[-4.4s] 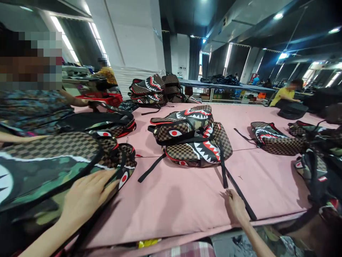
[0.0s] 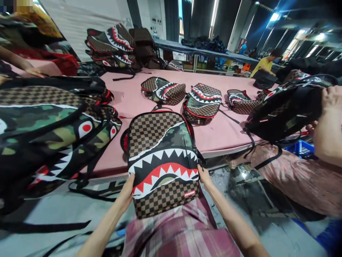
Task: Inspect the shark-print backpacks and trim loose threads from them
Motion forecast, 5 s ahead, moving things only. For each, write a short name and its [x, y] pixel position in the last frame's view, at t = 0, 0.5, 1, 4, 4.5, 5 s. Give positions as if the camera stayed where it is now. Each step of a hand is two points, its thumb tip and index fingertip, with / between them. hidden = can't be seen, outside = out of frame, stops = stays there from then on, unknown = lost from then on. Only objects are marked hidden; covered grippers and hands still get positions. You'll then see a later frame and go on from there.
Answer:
checkered camo shark-print backpack: [162, 163] [158, 172] [159, 171] [161, 148] [161, 158] [161, 168]
small black thread snips: hidden [192, 164] [185, 146] hidden hidden hidden
right hand: [198, 165]/[196, 170] [190, 165]/[187, 158] [185, 149]/[179, 144] unknown

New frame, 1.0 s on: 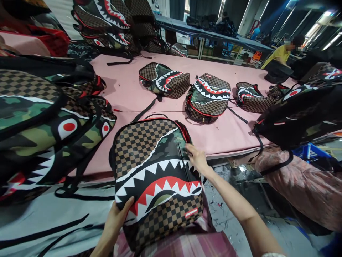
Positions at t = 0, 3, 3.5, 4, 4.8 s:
checkered camo shark-print backpack: [158, 180] [161, 154] [160, 166] [160, 179] [166, 180]
left hand: [134, 196]/[129, 195] [185, 159]/[185, 158] unknown

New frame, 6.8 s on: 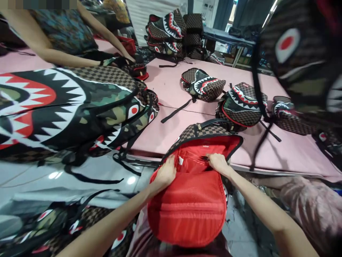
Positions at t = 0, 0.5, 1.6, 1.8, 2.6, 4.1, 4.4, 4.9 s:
checkered camo shark-print backpack: [191, 178] [193, 176] [196, 179] [195, 178] [195, 179] [200, 174] stops
small black thread snips: [206, 158] hidden [220, 150] [219, 150] [218, 150] [223, 148] [224, 149] [220, 151]
left hand: [175, 167]/[178, 161] [182, 163]/[185, 159] [186, 163]/[185, 165] [186, 163]/[185, 167] [185, 164]/[184, 166] [216, 151]/[214, 149] [213, 148]/[212, 149] [214, 145]/[212, 148]
right hand: [211, 159]/[207, 157] [210, 131]/[210, 134] [220, 154]/[220, 150] [219, 153]/[219, 150] [218, 153]/[217, 149] [223, 149]/[223, 148] [223, 151]/[223, 149] [220, 152]/[218, 150]

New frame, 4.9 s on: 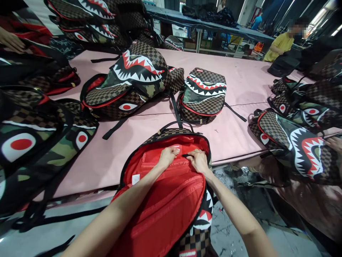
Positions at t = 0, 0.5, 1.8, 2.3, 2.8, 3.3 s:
checkered camo shark-print backpack: [166, 194] [165, 195] [163, 199] [164, 201] outside [119, 253]
small black thread snips: [188, 155] [190, 152] hidden hidden [141, 244] [149, 234]
left hand: [179, 151]/[178, 156] [182, 157]/[178, 158] [107, 149]/[110, 151] [127, 215]/[137, 210] unknown
right hand: [188, 157]/[186, 155] [190, 153]/[189, 149] [210, 153]/[207, 148] [214, 175]/[208, 176] [136, 240]/[131, 219] [145, 225]/[137, 210]

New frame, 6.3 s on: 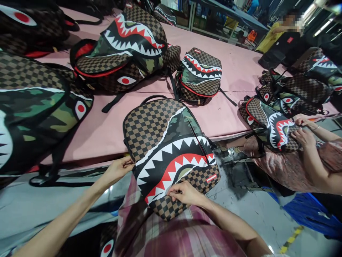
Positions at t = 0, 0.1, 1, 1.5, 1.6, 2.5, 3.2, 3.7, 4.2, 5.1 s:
checkered camo shark-print backpack: [170, 156] [172, 156] [174, 156] [172, 164] [173, 166] [171, 194] [171, 198] [175, 180] [176, 177] [174, 168]
small black thread snips: [176, 192] [177, 191] [176, 190] [188, 181] [189, 184] [198, 187] [206, 220] outside outside [178, 228]
right hand: [171, 195]/[166, 197] [171, 194]/[166, 197] [169, 190]/[167, 194] [175, 185]/[173, 188] [177, 186]/[175, 189] [191, 187]/[186, 177] [187, 223]/[192, 220] [188, 237]/[183, 233] [192, 229]/[182, 224] [185, 218]/[182, 214]

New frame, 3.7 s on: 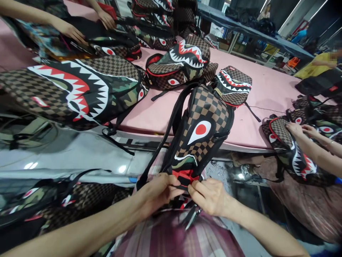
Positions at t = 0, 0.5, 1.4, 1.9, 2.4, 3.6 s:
checkered camo shark-print backpack: [193, 150] [194, 150] [194, 143] [192, 141] [192, 141] [154, 147]
small black thread snips: [192, 216] [195, 212] [186, 187] [187, 179] [184, 180] hidden
left hand: [181, 184]/[176, 180] [182, 187]/[171, 186] [186, 183]/[187, 179] stops
right hand: [193, 193]/[190, 192] [197, 193]/[190, 186] [193, 182]/[191, 179] [198, 181]/[195, 178] [193, 179]/[191, 178] [197, 141]/[192, 140]

